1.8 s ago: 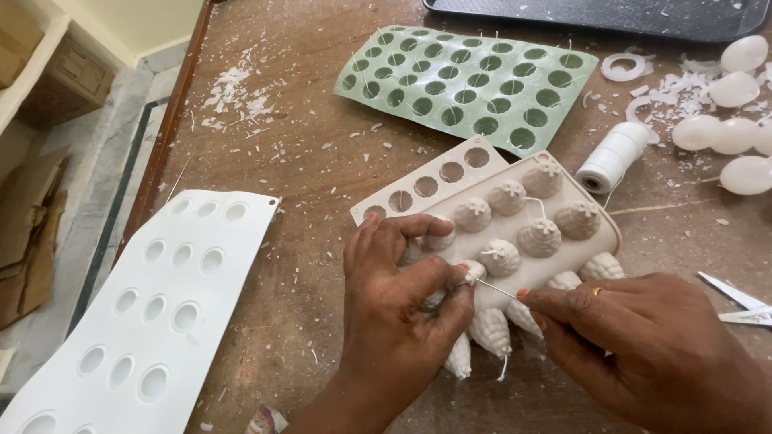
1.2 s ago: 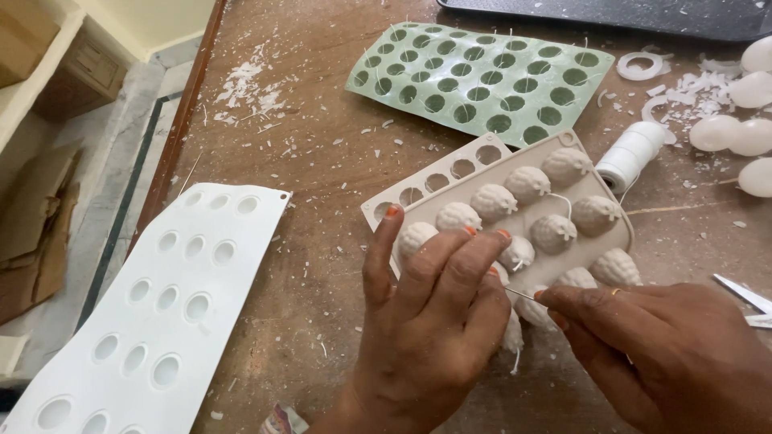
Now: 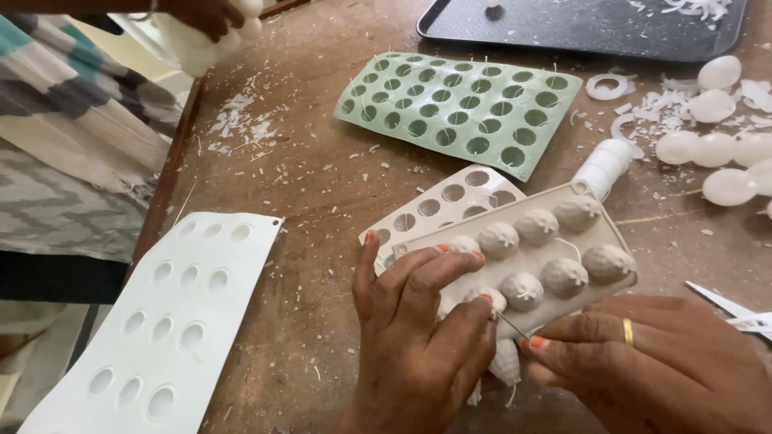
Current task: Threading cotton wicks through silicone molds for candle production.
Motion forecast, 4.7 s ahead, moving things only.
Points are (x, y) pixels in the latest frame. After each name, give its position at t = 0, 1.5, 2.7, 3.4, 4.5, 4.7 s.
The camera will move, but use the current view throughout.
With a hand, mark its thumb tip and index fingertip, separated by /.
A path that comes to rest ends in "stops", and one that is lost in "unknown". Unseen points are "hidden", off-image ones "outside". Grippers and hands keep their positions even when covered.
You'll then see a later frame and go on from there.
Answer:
beige silicone pinecone mold: (501, 256) (532, 261) (541, 316) (546, 323) (496, 304) (493, 309)
long metal needle: (514, 328) hidden hidden (581, 255) hidden hidden
left hand: (492, 322)/(484, 304) (497, 334)/(465, 280) (547, 412)/(541, 408) (541, 414)/(524, 415) (528, 424)/(505, 419) (514, 384)/(485, 390)
right hand: (529, 363)/(544, 346) (555, 392)/(536, 343) (558, 360)/(545, 366) (592, 243)/(571, 250) (527, 398)/(535, 392) (522, 372)/(522, 358)

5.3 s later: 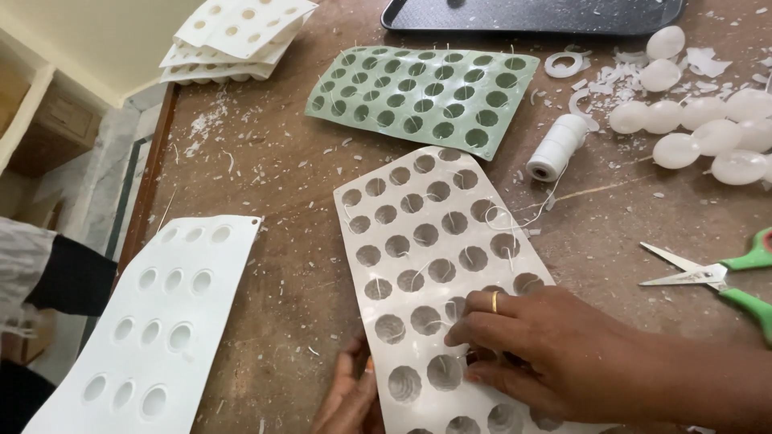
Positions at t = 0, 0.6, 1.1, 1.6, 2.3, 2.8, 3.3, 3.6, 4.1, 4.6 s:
beige silicone pinecone mold: (446, 295) (447, 291) (443, 287) (441, 291) (434, 298) (424, 239) (423, 232) stops
long metal needle: hidden hidden hidden hidden hidden (545, 176) (495, 300) (479, 293) (453, 283) (429, 272)
white cotton wick thread: (531, 217) (531, 217) (531, 217) (531, 217) (531, 217) (531, 217) (531, 217) (531, 179) (505, 181) (513, 172)
left hand: (383, 361)/(371, 320) (431, 363)/(403, 315) (431, 365)/(395, 303) (423, 362)/(395, 305) (431, 389)/(398, 331) (450, 359)/(421, 284) (518, 335)/(522, 326) (456, 305)/(460, 288) (434, 266)/(433, 246) (425, 263)/(424, 245)
right hand: (471, 378)/(459, 346) (468, 383)/(450, 363) (483, 386)/(460, 349) (479, 357)/(474, 343) (482, 260)/(471, 225) (566, 154)/(537, 163) (485, 252)/(467, 274) (536, 173)/(522, 175) (504, 179)/(503, 181) (529, 192)/(520, 185)

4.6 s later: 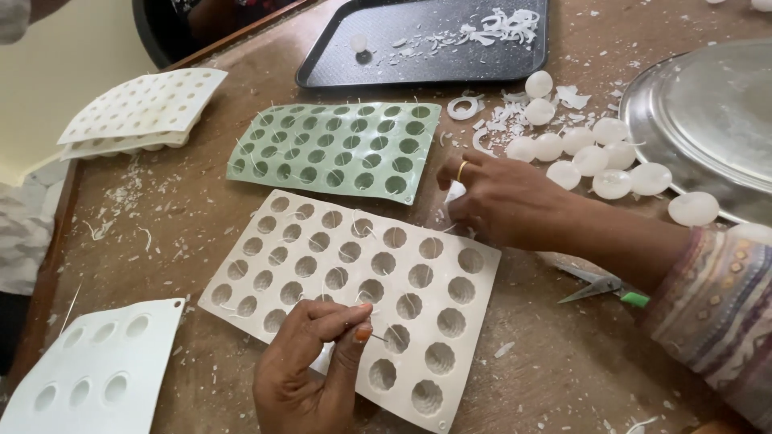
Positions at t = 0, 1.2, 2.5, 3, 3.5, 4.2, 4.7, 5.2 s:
long metal needle: (372, 335) (379, 343) (361, 348) (412, 387) hidden hidden (390, 424) (385, 396)
white cotton wick thread: (442, 217) (436, 259) (441, 332) (412, 340) (407, 339) (405, 331) (408, 297) (404, 339)
left hand: (367, 325)/(363, 306) (369, 327)/(368, 310) (333, 320)/(338, 299) (409, 359)/(411, 327) (411, 356)/(401, 356) (388, 349)/(392, 358) outside (399, 359)/(385, 326)
right hand: (461, 232)/(452, 225) (418, 237)/(422, 237) (411, 324)/(430, 318) (421, 343)/(433, 357) (415, 343)/(433, 358) (427, 330)/(427, 339) (432, 302)/(429, 298) (424, 343)/(413, 341)

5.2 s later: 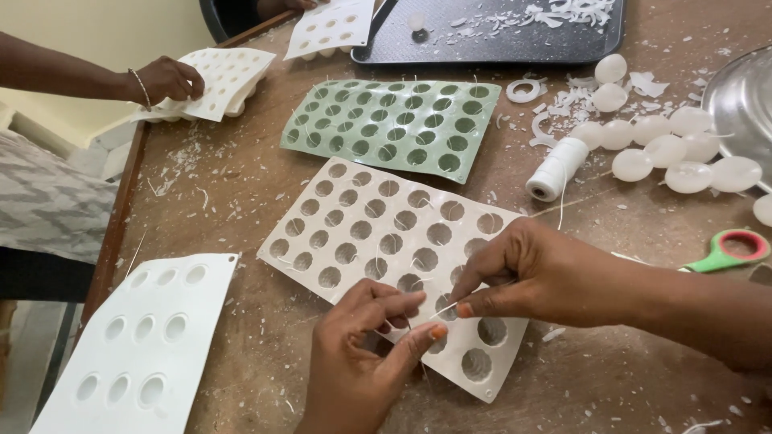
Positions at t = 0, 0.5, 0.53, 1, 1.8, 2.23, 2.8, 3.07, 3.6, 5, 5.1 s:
long metal needle: (422, 362) (419, 389) (419, 388) (427, 378) (441, 362) stops
white cotton wick thread: (444, 310) (439, 318) (439, 318) (439, 326) (435, 293) (440, 297) stops
left hand: (438, 329)/(426, 296) (432, 333)/(432, 329) (433, 334)/(433, 330) (431, 334)/(433, 333) (420, 323)/(424, 303) (426, 325)/(407, 290) (429, 328)/(412, 291) (429, 330)/(415, 293) (431, 332)/(418, 294) (431, 333)/(422, 309) (432, 335)/(423, 310)
right hand: (463, 316)/(452, 314) (451, 344)/(419, 296) (450, 347)/(420, 304) (448, 346)/(442, 332) (447, 301)/(448, 301) (442, 310)/(441, 309) (442, 317)/(442, 318) (443, 317)/(441, 317) (443, 318)/(443, 318) (442, 321)/(433, 323) (442, 322)/(430, 321)

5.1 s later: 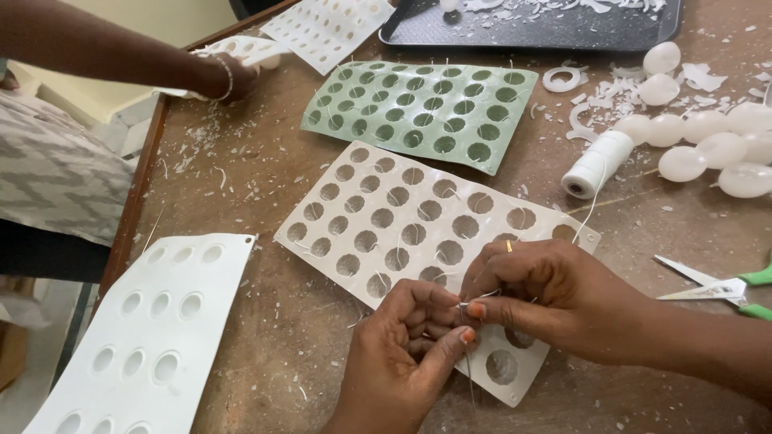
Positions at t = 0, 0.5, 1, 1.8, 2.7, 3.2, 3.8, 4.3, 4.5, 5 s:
long metal needle: (468, 364) hidden hidden hidden (445, 367) (461, 350) stops
white cotton wick thread: (480, 298) (468, 317) (464, 317) (463, 320) (469, 300) (465, 292) stops
left hand: (465, 333)/(455, 306) (466, 332)/(465, 313) (455, 325)/(452, 319) (458, 323)/(450, 347) (438, 311)/(454, 318) (456, 329)/(448, 314) stops
right hand: (478, 320)/(463, 319) (479, 321)/(469, 329) (468, 335)/(463, 335) (475, 328)/(469, 325) (485, 311)/(488, 314) (484, 306)/(480, 307) (476, 306)/(484, 307) (473, 305)/(486, 308) (472, 307)/(487, 305) (470, 305)/(484, 301)

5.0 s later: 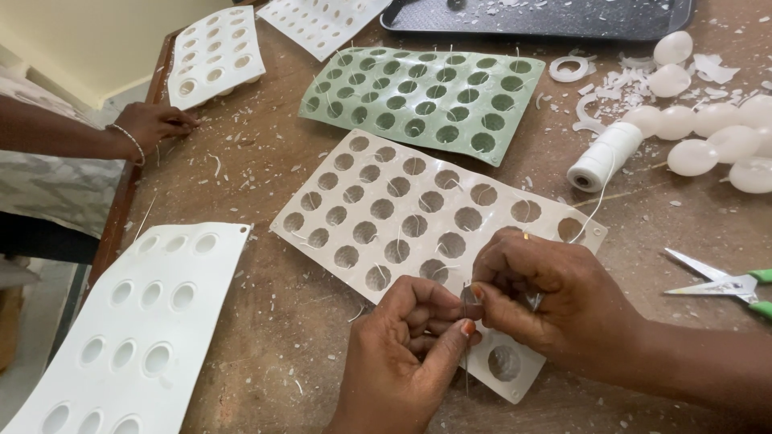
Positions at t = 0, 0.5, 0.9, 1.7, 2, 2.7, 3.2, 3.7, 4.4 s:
long metal needle: (467, 344) (465, 344) (465, 345) (461, 346) (460, 348) (459, 351) (457, 310) (445, 300) hidden
white cotton wick thread: (470, 287) (469, 288) (468, 290) (472, 317) (465, 307) (474, 313) (473, 290) (461, 295) (451, 288)
left hand: (462, 326)/(455, 307) (463, 326)/(456, 307) (463, 327)/(456, 308) (459, 326)/(454, 312) (459, 326)/(454, 313) (462, 329)/(460, 317) (456, 328)/(454, 293) (441, 311)/(459, 297) (425, 292)/(430, 289)
right hand: (473, 298)/(488, 295) (472, 299)/(485, 297) (472, 300)/(482, 296) (488, 296)/(465, 295) (479, 306)/(470, 306) (491, 298)/(479, 297) (487, 285)/(475, 290) (479, 302)/(477, 312) (489, 300)/(448, 249)

